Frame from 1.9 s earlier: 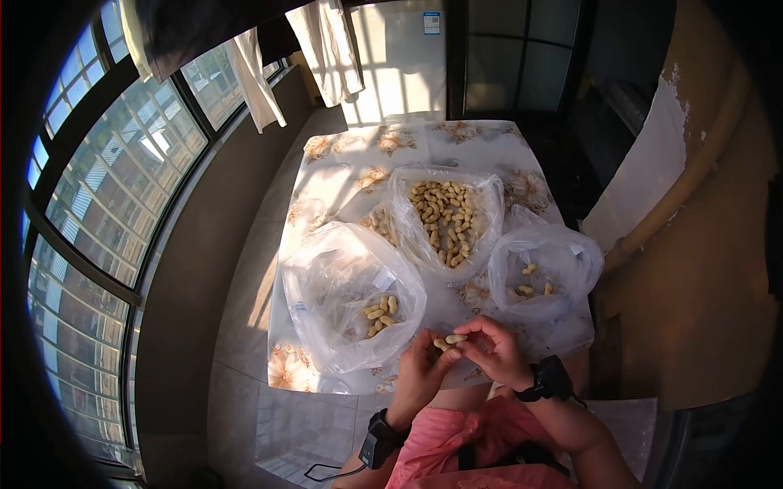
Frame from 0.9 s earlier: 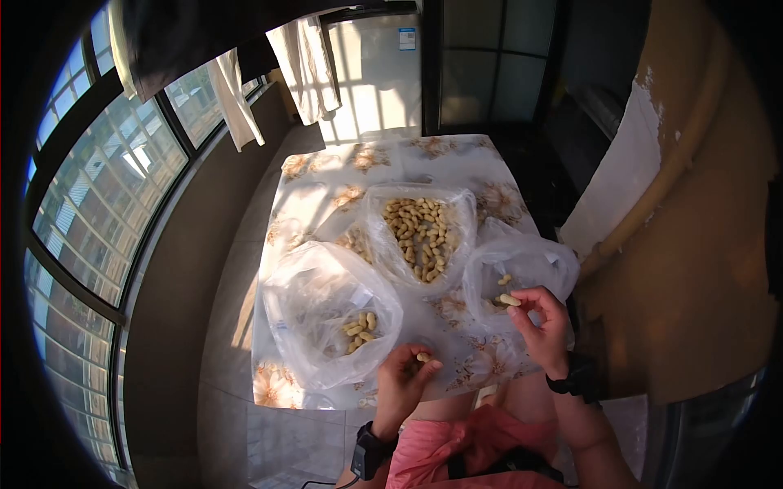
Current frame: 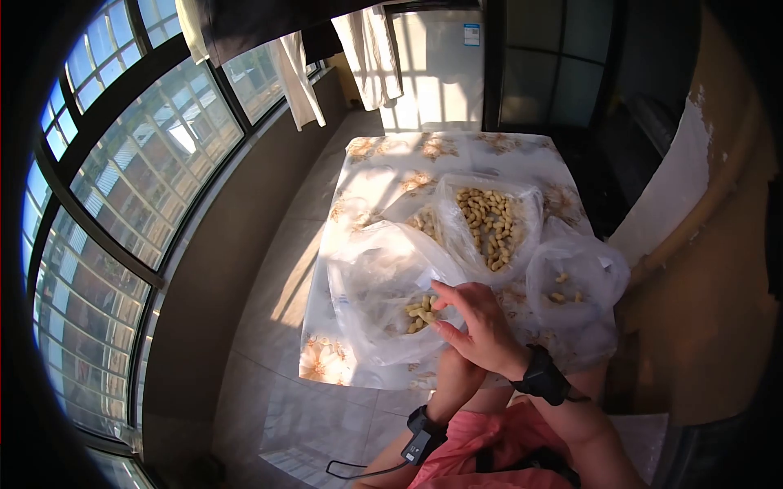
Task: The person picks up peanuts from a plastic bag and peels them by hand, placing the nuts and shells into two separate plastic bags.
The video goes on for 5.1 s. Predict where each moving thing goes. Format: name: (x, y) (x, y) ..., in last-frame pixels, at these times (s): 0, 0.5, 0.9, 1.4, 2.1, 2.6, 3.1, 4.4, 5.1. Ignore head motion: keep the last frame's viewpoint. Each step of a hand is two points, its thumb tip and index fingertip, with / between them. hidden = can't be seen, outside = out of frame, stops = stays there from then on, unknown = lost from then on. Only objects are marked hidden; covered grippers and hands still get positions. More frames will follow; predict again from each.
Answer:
peanut in shell: (483, 344) (480, 343) (479, 342) (501, 376) hidden hidden hidden hidden hidden
left hand: (489, 350)/(484, 333) (486, 353)/(484, 336) (486, 347)/(485, 340) (504, 373)/(512, 366) (548, 476)/(571, 443) (551, 475)/(576, 438) (549, 476)/(575, 436) (525, 381)/(527, 374) (517, 409)/(513, 405)
right hand: (438, 322)/(438, 284) (445, 344)/(448, 326) (497, 333)/(497, 311) (505, 329)/(505, 314) (511, 320)/(506, 312) stops

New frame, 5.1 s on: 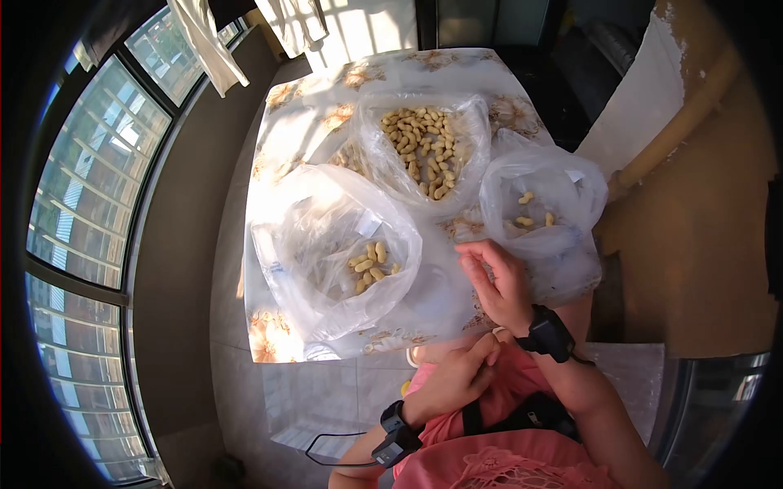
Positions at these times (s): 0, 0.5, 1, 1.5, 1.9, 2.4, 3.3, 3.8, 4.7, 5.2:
peanut in shell: hidden hidden (456, 309) (451, 288) (465, 274) (463, 281) (460, 280) (460, 279) (462, 279) (461, 271)
left hand: (493, 364)/(487, 361) (500, 349)/(499, 341) (470, 314)/(458, 299) (467, 293)/(441, 262) (465, 292)/(451, 270) (454, 287)/(450, 280) (446, 281)/(446, 279) stops
right hand: (468, 258)/(462, 248) (466, 269)/(462, 257) (470, 271)/(464, 263) (458, 292)/(456, 281) (463, 283)/(467, 269) (461, 289)/(464, 273) (472, 288)/(467, 271) (472, 285)/(468, 271) (472, 284)/(468, 269) (469, 275)/(467, 260)

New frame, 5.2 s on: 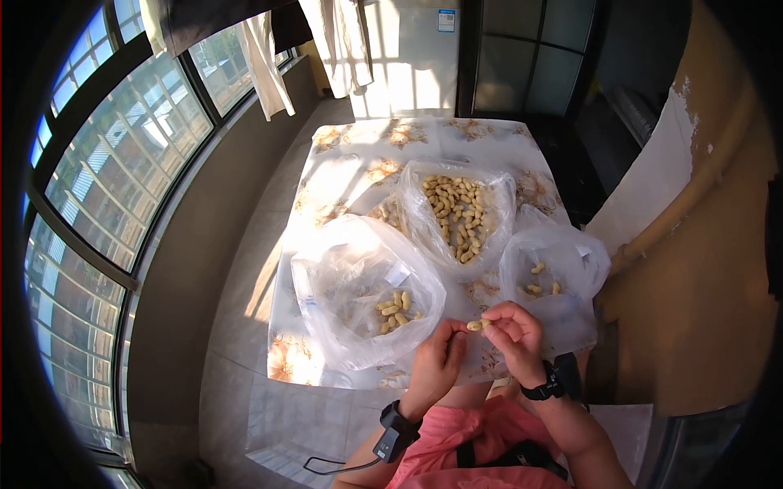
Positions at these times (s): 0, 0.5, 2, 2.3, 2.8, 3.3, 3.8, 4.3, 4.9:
peanut in shell: hidden hidden (472, 343) (478, 339) (477, 337) (475, 334) (478, 335) (478, 335) (533, 298)
left hand: (462, 336)/(465, 330) (460, 345)/(460, 330) (482, 351)/(469, 332) (482, 348)/(469, 339) (477, 346)/(467, 338) (472, 341)/(467, 339) stops
right hand: (484, 330)/(483, 317) (420, 332)/(411, 306) (480, 343)/(476, 338) (486, 341)/(479, 333) (483, 341)/(480, 331) (485, 336)/(480, 324) (486, 336)/(483, 329) (487, 336)/(483, 330) (533, 310)/(539, 294)

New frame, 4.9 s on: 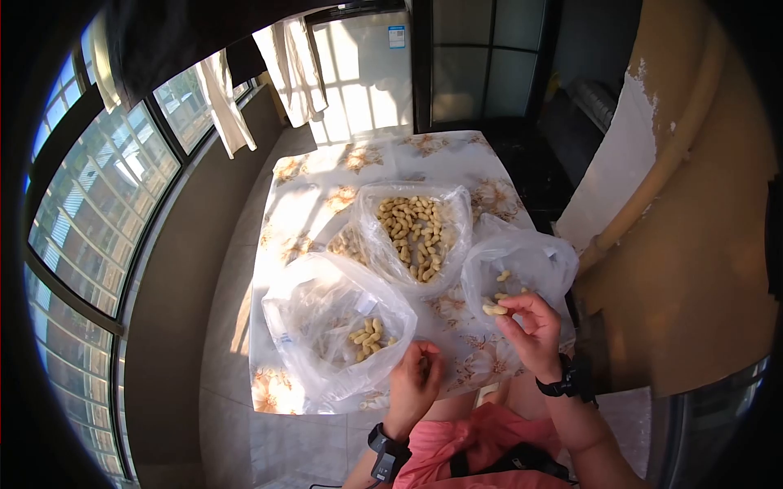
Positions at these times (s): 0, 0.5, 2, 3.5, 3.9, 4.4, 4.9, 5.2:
peanut in shell: hidden hidden (442, 358) (472, 339) hidden hidden hidden hidden
left hand: (438, 358)/(433, 351) (442, 364)/(429, 348) (434, 359)/(431, 354) (438, 358)/(432, 355) (431, 362)/(435, 349) (422, 361)/(447, 337) (462, 358)/(448, 339) (453, 351)/(447, 343)
right hand: (497, 321)/(501, 305) (449, 362)/(448, 353) (444, 367)/(447, 355) (475, 347)/(479, 335) (505, 317)/(510, 305) (451, 375)/(446, 357) (458, 357)/(460, 343) (458, 347)/(455, 343)

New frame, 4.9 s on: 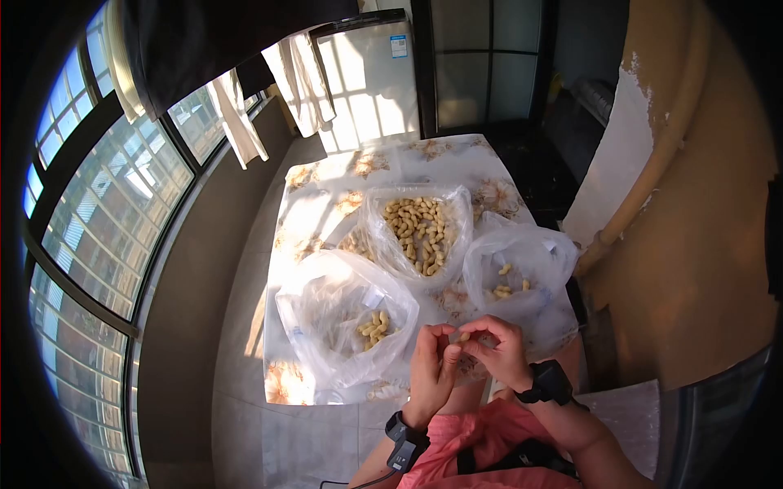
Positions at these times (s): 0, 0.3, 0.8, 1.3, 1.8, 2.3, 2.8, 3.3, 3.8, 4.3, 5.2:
peanut in shell: (462, 337) (455, 334) (453, 336) (454, 336) (458, 339) (457, 338) (456, 338) (456, 339) (457, 335) (517, 286) hidden
left hand: (461, 343)/(449, 327) (454, 338)/(448, 330) (450, 336)/(445, 334) (448, 337)/(443, 341) (457, 342)/(444, 335) (459, 343)/(447, 335) (456, 342)/(448, 337) (455, 340)/(449, 339) (435, 350)/(447, 333) (436, 357)/(448, 332) (451, 347)/(449, 341)
right hand: (459, 345)/(461, 331) (460, 335)/(457, 331) (459, 338)/(460, 340) (461, 339)/(456, 328) (463, 337)/(459, 335) (463, 335)/(460, 333) (462, 336)/(460, 335) (460, 341)/(459, 334) (462, 339)/(460, 331) (518, 293)/(521, 280) (452, 340)/(450, 327)

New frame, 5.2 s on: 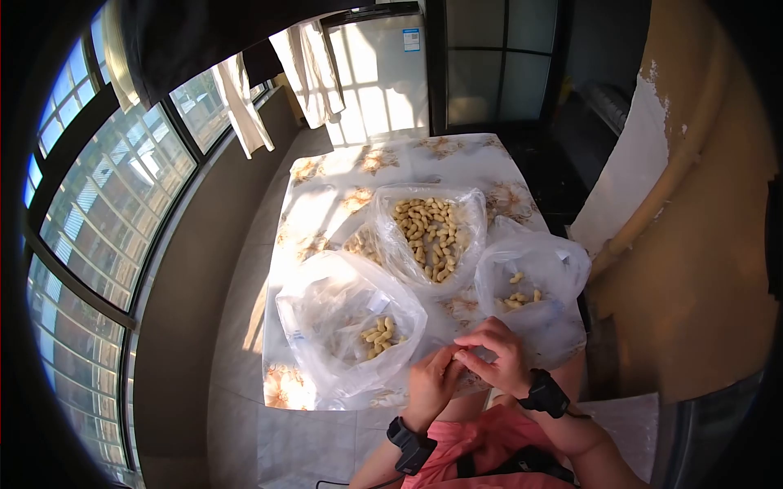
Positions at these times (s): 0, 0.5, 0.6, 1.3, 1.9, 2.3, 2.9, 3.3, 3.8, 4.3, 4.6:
peanut in shell: hidden (461, 346) (460, 346) (465, 346) (461, 348) (468, 349) (459, 349) (459, 349) (458, 350) (494, 327) (532, 292)
right hand: (462, 353)/(461, 339) (466, 349)/(466, 342) (466, 349)/(466, 342) (467, 348)/(469, 340) (465, 352)/(466, 341) (464, 355)/(475, 346) (465, 354)/(469, 346) (466, 356)/(466, 347) (464, 355)/(467, 347) (499, 334)/(504, 327) (538, 298)/(542, 285)

